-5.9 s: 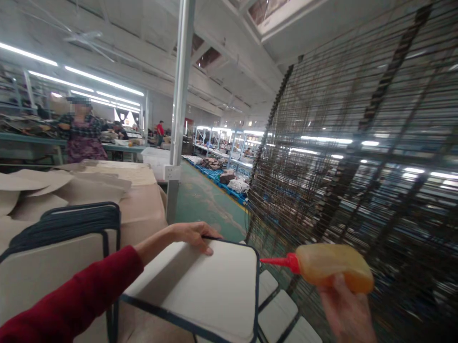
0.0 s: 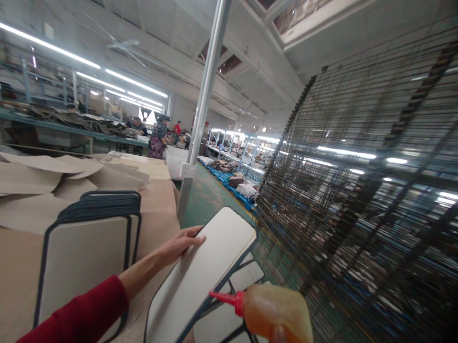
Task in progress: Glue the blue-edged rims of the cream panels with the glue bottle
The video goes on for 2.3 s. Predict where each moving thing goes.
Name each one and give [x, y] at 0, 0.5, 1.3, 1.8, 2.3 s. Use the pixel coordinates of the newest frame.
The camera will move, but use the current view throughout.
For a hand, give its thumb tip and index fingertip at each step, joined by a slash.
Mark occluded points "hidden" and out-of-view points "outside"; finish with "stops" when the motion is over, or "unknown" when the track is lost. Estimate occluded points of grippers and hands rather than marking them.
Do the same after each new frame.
cream panel with blue rim: [199, 274] [188, 280] [184, 285] stops
left hand: [208, 241]/[214, 233] [202, 245]/[210, 239] [199, 249]/[207, 242] [199, 247]/[206, 241] [199, 244]/[205, 240]

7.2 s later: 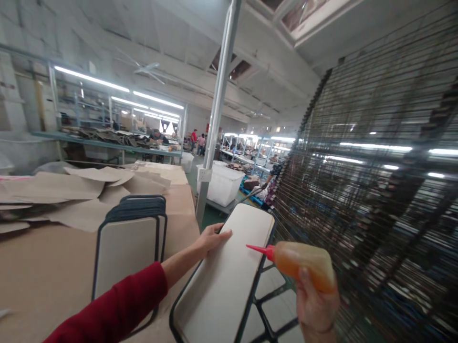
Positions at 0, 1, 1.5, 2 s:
glue bottle with red nozzle: hidden [303, 274] [281, 283] hidden
cream panel with blue rim: [225, 274] [223, 283] [206, 276] [199, 274]
left hand: [236, 233]/[233, 231] [219, 253]/[236, 239] [205, 249]/[227, 234] [200, 247]/[221, 233]

